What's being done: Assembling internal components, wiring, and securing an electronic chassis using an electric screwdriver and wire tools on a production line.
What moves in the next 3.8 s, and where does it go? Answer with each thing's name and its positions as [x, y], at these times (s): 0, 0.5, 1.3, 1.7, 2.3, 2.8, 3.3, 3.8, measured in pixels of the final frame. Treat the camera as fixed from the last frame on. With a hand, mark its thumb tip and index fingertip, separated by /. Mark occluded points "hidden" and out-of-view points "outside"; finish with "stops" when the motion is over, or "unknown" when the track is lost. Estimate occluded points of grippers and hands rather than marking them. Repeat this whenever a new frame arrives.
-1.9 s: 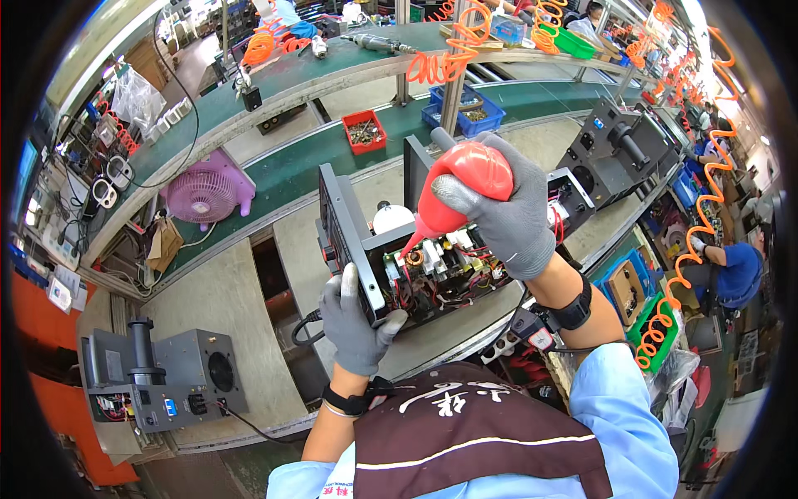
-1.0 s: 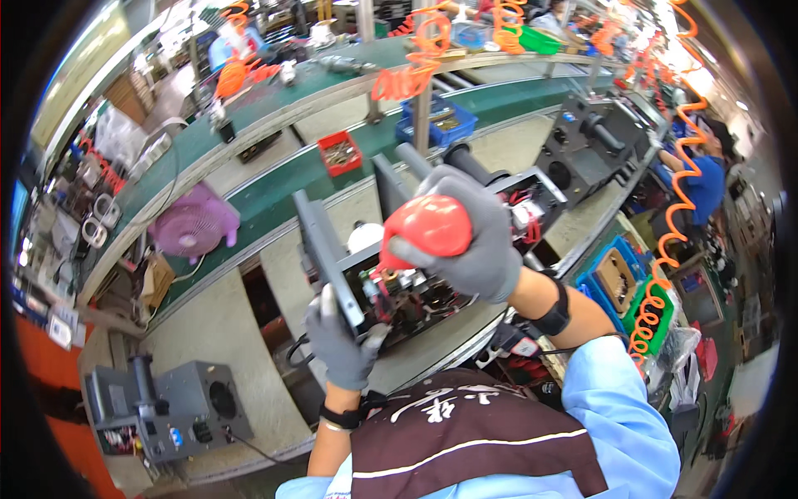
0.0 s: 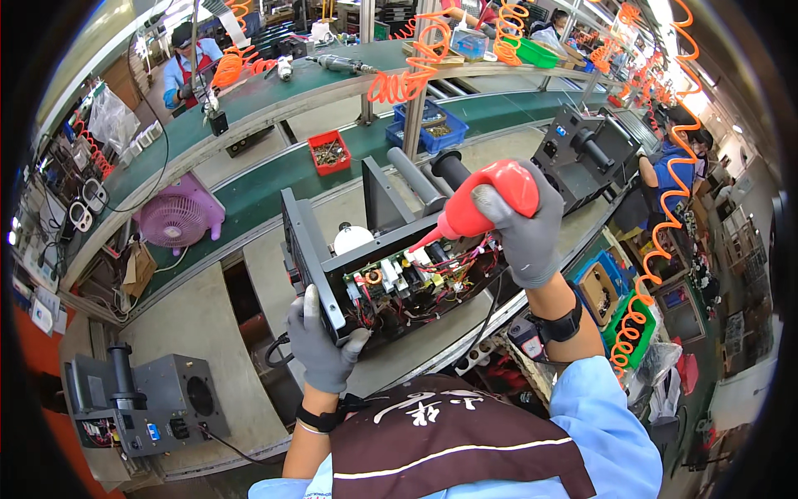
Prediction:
red squeeze bottle with nozzle: [484, 202] [474, 214] [477, 253] [586, 217] [536, 162] [449, 218] [371, 185] [349, 179]
open gray electronic chassis: [409, 262] [409, 264] [409, 264] [420, 255] [422, 226] [382, 211] [360, 221] [348, 214]
left hand: [374, 333]/[310, 287] [374, 335]/[308, 287] [373, 336]/[306, 288] [363, 344]/[319, 306] [310, 254]/[285, 227] [295, 185]/[279, 161] [293, 186]/[280, 160] [298, 185]/[286, 161]
right hand: [477, 193]/[489, 175] [460, 214]/[477, 198] [457, 259]/[489, 236] [612, 208]/[593, 206] [561, 159]/[540, 155] [460, 215]/[462, 210] [367, 183]/[394, 166] [342, 184]/[362, 159]

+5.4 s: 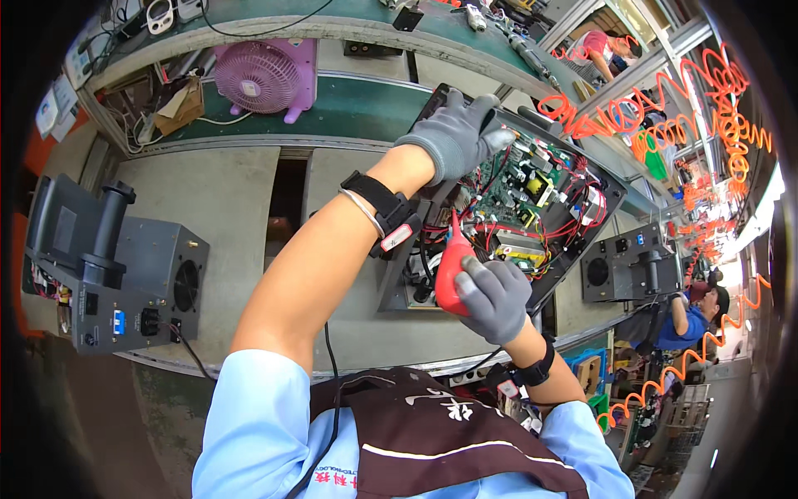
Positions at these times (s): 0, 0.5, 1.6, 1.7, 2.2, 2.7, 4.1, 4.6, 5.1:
red squeeze bottle with nozzle: [454, 272] [444, 299] [431, 258] [430, 261] [425, 274] [474, 295] [479, 291] [480, 328] [457, 321]
left hand: [508, 134]/[484, 97] [510, 128]/[484, 93] [498, 110]/[480, 79] [495, 111]/[476, 83] [502, 115]/[480, 81] [491, 120]/[476, 81] [489, 114]/[465, 75] [484, 107]/[460, 71] [484, 108]/[462, 73]
right hand: [464, 295]/[464, 277] [457, 318]/[450, 307] [437, 276]/[432, 267] [437, 280]/[432, 271] [424, 302]/[418, 290] [457, 303]/[493, 293] [475, 292]/[499, 286] [474, 333]/[499, 324] [453, 333]/[469, 319]

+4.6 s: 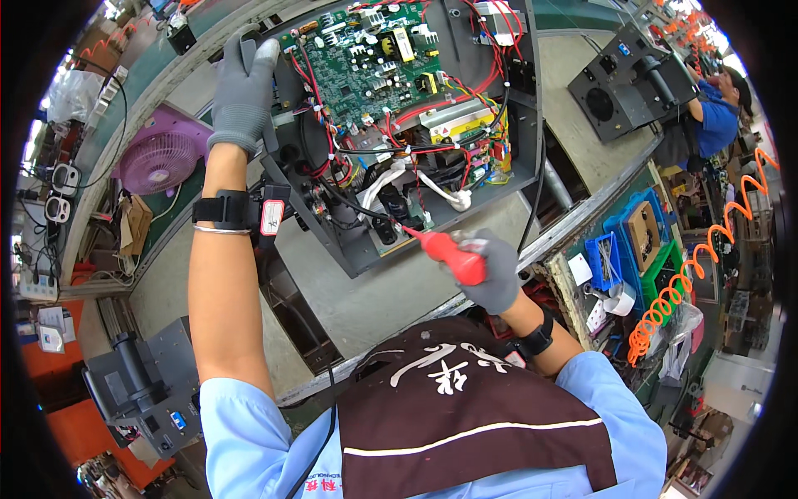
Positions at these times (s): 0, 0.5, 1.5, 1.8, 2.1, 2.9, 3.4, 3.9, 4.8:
red squeeze bottle with nozzle: [451, 256] [422, 261] [489, 218] [484, 221] [484, 228] [518, 170] [425, 117] [417, 122] [427, 120]
open gray electronic chassis: [401, 115] [401, 117] [405, 114] [403, 116] [404, 116] [403, 108] [389, 102] [390, 101] [381, 87]
right hand: [450, 264]/[470, 241] [431, 272]/[429, 256] [489, 213]/[507, 212] [480, 218]/[500, 212] [479, 226]/[500, 218] [545, 164]/[536, 158] [418, 114]/[445, 97] [407, 132]/[423, 102] [421, 129]/[449, 96]

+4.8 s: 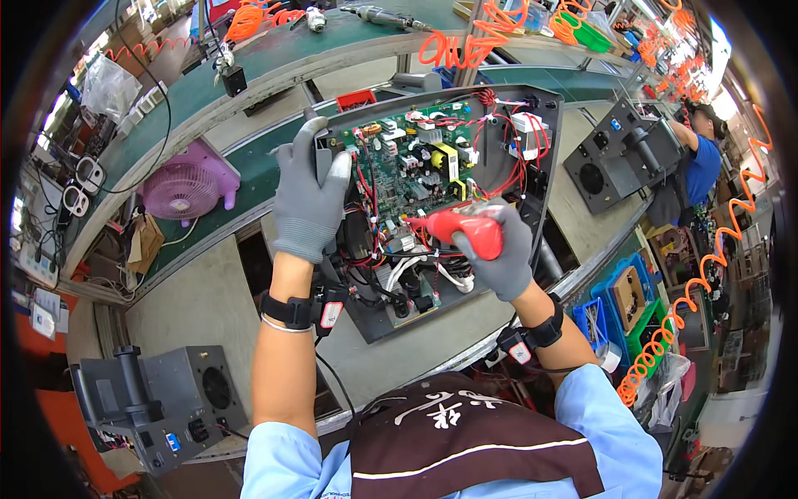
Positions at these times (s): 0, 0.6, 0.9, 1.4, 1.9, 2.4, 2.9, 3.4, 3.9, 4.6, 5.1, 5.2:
red squeeze bottle with nozzle: [461, 232] [451, 258] [463, 230] [480, 219] [484, 214] [489, 227] [481, 245] [467, 247] [472, 246] [536, 244] [509, 277] [537, 267]
left hand: [345, 156]/[319, 121] [341, 157]/[318, 123] [334, 154]/[313, 121] [335, 154]/[314, 119] [333, 154]/[313, 120] [323, 153]/[302, 122] [300, 151]/[275, 127] [307, 150]/[283, 123] [313, 145]/[265, 127] [316, 137]/[296, 124] [331, 136]/[306, 117] [335, 136]/[309, 114]
right hand: [455, 238]/[481, 215] [450, 270]/[465, 249] [458, 231]/[484, 217] [473, 216]/[497, 204] [476, 212]/[500, 201] [497, 219]/[502, 223] [487, 239]/[498, 242] [459, 245]/[485, 240] [478, 242]/[481, 246] [554, 245]/[538, 238] [519, 280]/[529, 266] [543, 268]/[548, 256]

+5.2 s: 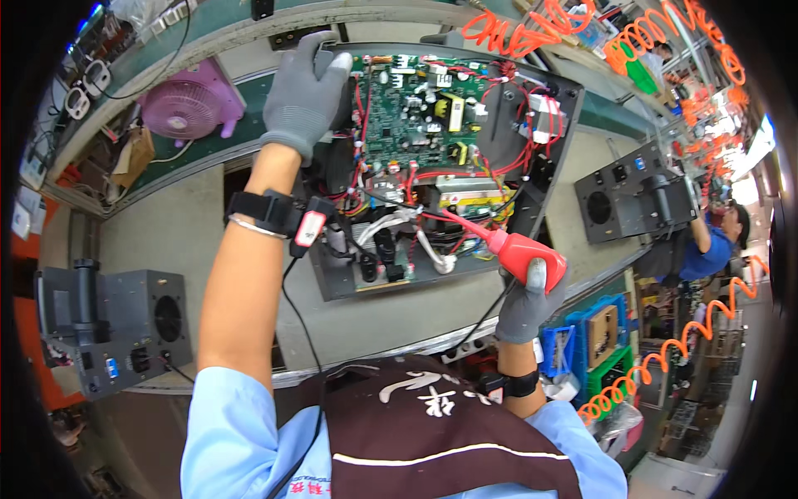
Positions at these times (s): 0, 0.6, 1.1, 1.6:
red squeeze bottle with nozzle: [526, 258] [551, 172] [544, 187] [549, 189]
open gray electronic chassis: [439, 165] [441, 153] [447, 150] [448, 150]
left hand: [346, 59]/[327, 35] [338, 64]/[329, 39] [331, 64]/[324, 39] [328, 63]/[322, 37]
right hand: [534, 259]/[541, 251] [552, 165]/[571, 170] [554, 181]/[560, 191] [551, 184]/[560, 191]

